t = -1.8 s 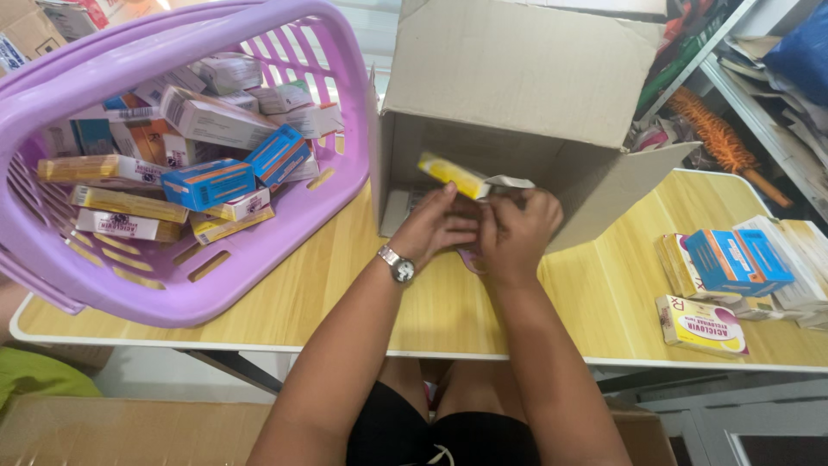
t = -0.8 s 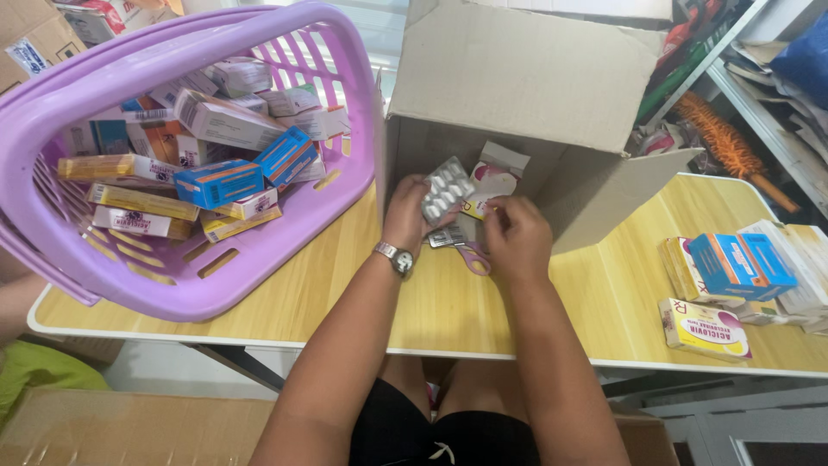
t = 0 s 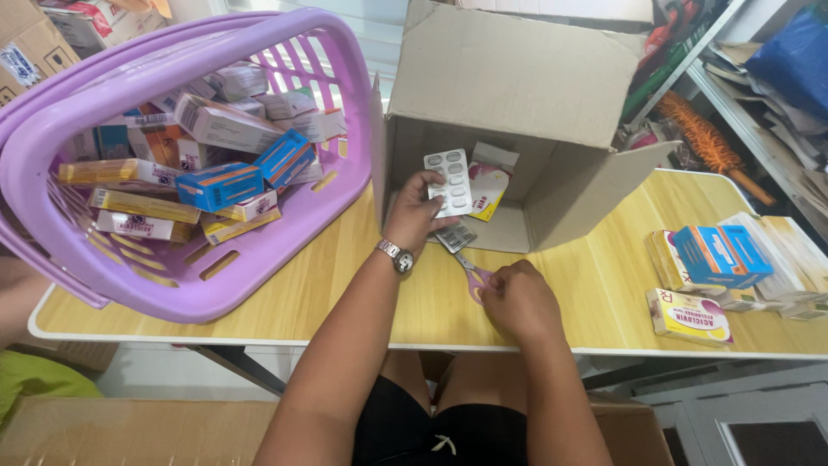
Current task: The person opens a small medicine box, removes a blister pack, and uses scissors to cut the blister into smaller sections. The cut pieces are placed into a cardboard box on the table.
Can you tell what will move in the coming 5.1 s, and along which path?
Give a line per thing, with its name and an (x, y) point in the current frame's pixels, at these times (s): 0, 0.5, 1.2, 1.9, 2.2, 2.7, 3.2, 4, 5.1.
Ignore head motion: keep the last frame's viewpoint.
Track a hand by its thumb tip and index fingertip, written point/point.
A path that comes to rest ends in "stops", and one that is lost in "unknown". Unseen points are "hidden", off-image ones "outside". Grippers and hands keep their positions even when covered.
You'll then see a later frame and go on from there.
pink-handled scissors: (472, 273) (476, 301) (538, 292) (575, 218) (583, 224) (474, 279) (437, 298) (445, 300) (447, 302)
silver blister pack of white tablets: (448, 183) (445, 230) (406, 241) (415, 205) (412, 202) (440, 213) (419, 191) (442, 224) (446, 233)
left hand: (444, 200)/(441, 177) (433, 250)/(443, 224) (384, 256)/(389, 247) (399, 216)/(405, 203) (401, 214)/(405, 202) (431, 236)/(426, 209) (410, 221)/(402, 185) (431, 255)/(429, 219) (434, 262)/(433, 225)
right hand: (483, 292)/(495, 289) (494, 314)/(502, 305) (522, 294)/(523, 290) (553, 217)/(559, 205) (559, 223)/(569, 213) (466, 289)/(469, 290) (429, 318)/(429, 325) (437, 326)/(431, 315) (447, 320)/(436, 319)

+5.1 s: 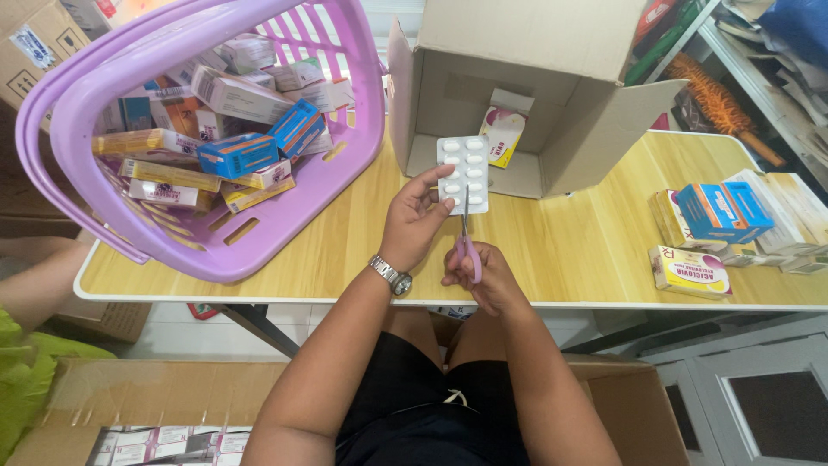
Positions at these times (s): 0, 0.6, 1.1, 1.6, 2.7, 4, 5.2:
silver blister pack of white tablets: (463, 175) (463, 174) (464, 174) (464, 174) (471, 191) (467, 190) (476, 209)
left hand: (453, 204)/(451, 168) (453, 204)/(452, 169) (453, 203)/(451, 169) (452, 201)/(450, 167) (461, 220)/(462, 185) (454, 219)/(455, 184) (461, 235)/(464, 201)
right hand: (466, 260)/(454, 262) (464, 261)/(455, 264) (458, 260)/(453, 266) (457, 255)/(450, 264) (473, 248)/(460, 258) (458, 250)/(458, 268) (471, 244)/(458, 250)

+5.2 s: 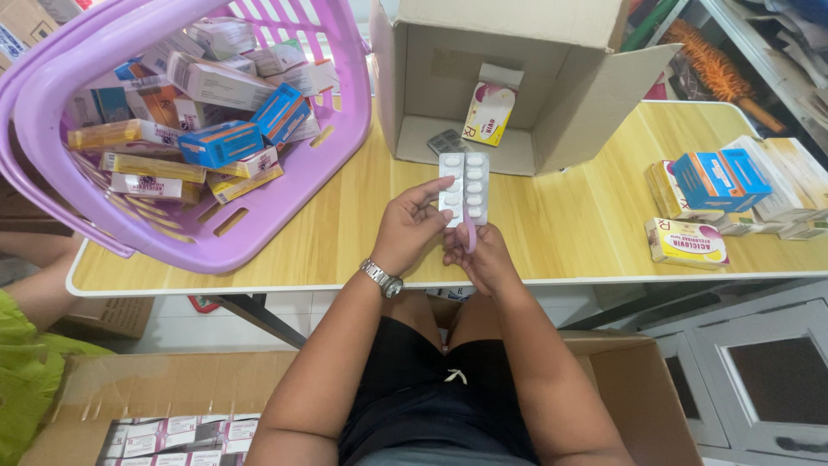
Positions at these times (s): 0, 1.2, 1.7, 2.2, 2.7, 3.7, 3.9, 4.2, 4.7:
pink-handled scissors: (467, 217) (470, 206) (445, 215) (420, 200) stops
silver blister pack of white tablets: (463, 188) (434, 181) (400, 160) (396, 167) stops
left hand: (449, 215)/(451, 181) (435, 203)/(433, 174) (400, 169)/(394, 152) (396, 169)/(382, 160) (397, 174)/(387, 161) (396, 172)/(387, 160) stops
right hand: (461, 224)/(448, 231) (465, 217)/(459, 234) (441, 234)/(435, 230) (419, 211)/(412, 223) (426, 209)/(420, 224) (422, 211)/(424, 227) stops

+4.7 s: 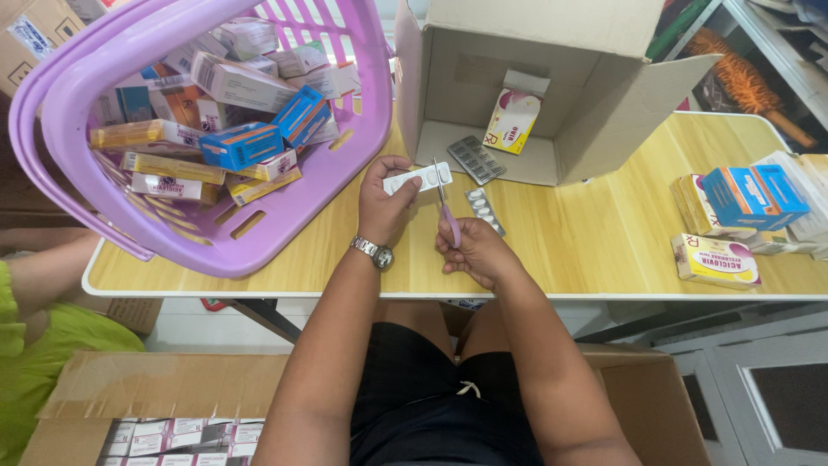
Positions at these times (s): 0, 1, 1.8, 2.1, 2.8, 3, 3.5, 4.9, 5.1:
silver blister pack of white tablets: (418, 179) (401, 169) (417, 183) (416, 182) (414, 182) (415, 182) (428, 176) (419, 170) (428, 181)
left hand: (417, 181)/(408, 165) (410, 177)/(401, 166) (424, 190)/(417, 178) (424, 189)/(417, 180) (422, 189)/(415, 179) (421, 185)/(413, 174) (402, 168)/(410, 184) (393, 165)/(403, 174) (405, 171)/(414, 183)

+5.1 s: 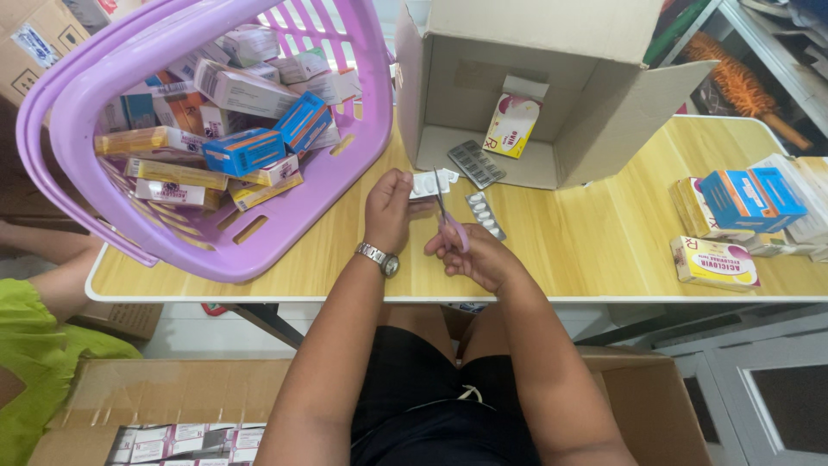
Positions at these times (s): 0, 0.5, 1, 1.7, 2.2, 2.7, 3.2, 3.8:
pink-handled scissors: (445, 216) (447, 213) (444, 214) (476, 201) (468, 207) (464, 214) (442, 223) (460, 208)
silver blister pack of white tablets: (428, 184) (431, 185) (428, 183) (417, 179) (423, 175) (424, 177) (417, 171) (453, 171)
left hand: (405, 175)/(415, 187) (411, 177)/(418, 190) (407, 173)/(418, 185) (400, 173)/(412, 180) (407, 170)/(419, 178) (407, 170)/(419, 181) (399, 164)/(410, 174) (437, 162)/(445, 173)
right hand: (447, 223)/(434, 247) (448, 223)/(437, 246) (440, 228)/(437, 249) (474, 215)/(449, 230) (466, 222)/(440, 224) (457, 232)/(443, 229) (438, 241)/(434, 247) (462, 218)/(443, 233)

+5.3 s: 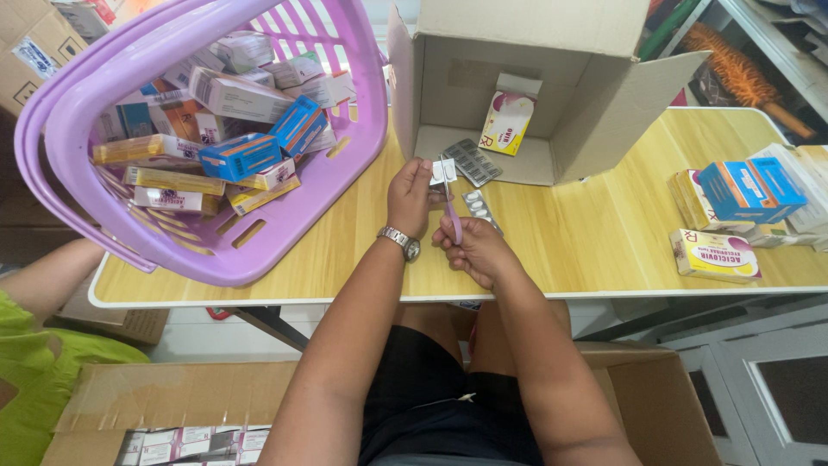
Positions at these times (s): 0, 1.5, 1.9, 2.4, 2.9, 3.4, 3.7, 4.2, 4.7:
pink-handled scissors: (450, 206) (537, 205) (498, 207) (461, 204) (456, 192) stops
narrow silver blister strip: (480, 210) (482, 221) (446, 167) (425, 138) (433, 148) stops
left hand: (426, 163)/(436, 175) (475, 233)/(470, 219) (452, 184)/(442, 161) (428, 149)/(424, 127) (433, 159)/(422, 140) (434, 163)/(428, 147) (436, 162)/(430, 146) (433, 160)/(425, 142) (432, 159)/(423, 137)
right hand: (444, 218)/(439, 239) (516, 209)/(510, 209) (474, 219)/(481, 210) (449, 220)/(453, 223) (448, 203)/(443, 207) (458, 198)/(445, 216) (458, 196)/(447, 218) (451, 201)/(448, 223) (449, 202)/(450, 221)

